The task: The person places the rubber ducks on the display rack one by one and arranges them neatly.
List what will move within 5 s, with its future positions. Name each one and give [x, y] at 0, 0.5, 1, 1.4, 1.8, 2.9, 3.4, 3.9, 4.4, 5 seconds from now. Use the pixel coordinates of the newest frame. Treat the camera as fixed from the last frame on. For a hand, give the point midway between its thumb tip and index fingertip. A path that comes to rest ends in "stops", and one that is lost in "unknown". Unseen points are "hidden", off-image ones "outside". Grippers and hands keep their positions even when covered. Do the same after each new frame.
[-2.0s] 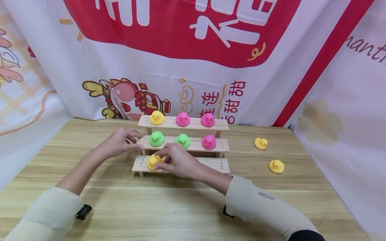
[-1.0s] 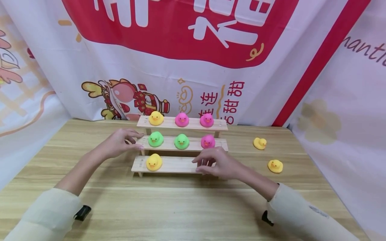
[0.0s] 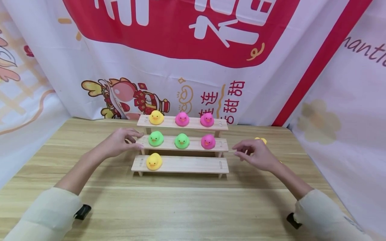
yellow rubber duck: [275, 166] [275, 166] [275, 166] [275, 166] [275, 166] [260, 159] [251, 157] [246, 157] [238, 160] [226, 161]
right hand: [230, 153] [252, 151] [264, 157] [268, 160] [268, 163] [253, 159] [246, 157] [242, 157] [233, 159] [221, 161]

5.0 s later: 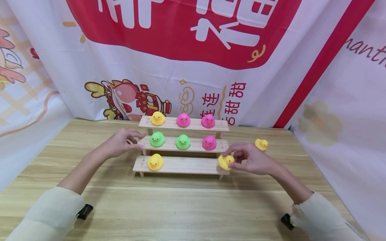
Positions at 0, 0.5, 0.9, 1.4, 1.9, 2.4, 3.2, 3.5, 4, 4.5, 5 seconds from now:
yellow rubber duck: [226, 162] [215, 164] [206, 165] [199, 166] [193, 167] [189, 167] [183, 165] stops
right hand: [222, 162] [211, 164] [202, 164] [196, 165] [189, 167] [185, 167] [178, 165] [176, 165] [177, 164] [193, 164] [215, 161]

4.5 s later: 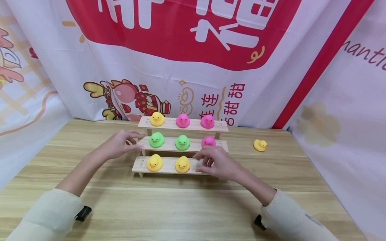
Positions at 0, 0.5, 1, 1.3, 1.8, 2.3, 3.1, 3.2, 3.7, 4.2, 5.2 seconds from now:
yellow rubber duck: [260, 145] [260, 145] [260, 145] [260, 145] [260, 145] [260, 145] [261, 145] [261, 145] [260, 148] [258, 150] [252, 152]
right hand: [192, 164] [214, 162] [233, 159] [240, 158] [247, 154] [252, 148] [258, 146] [258, 146] [256, 147] [254, 148] [246, 151]

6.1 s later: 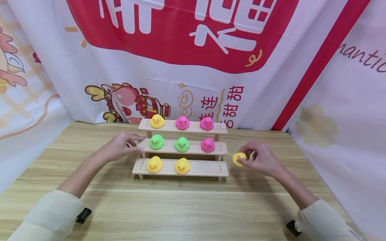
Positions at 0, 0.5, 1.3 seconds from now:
yellow rubber duck: [239, 159] [229, 165] [212, 167]
right hand: [235, 158] [225, 164] [208, 167]

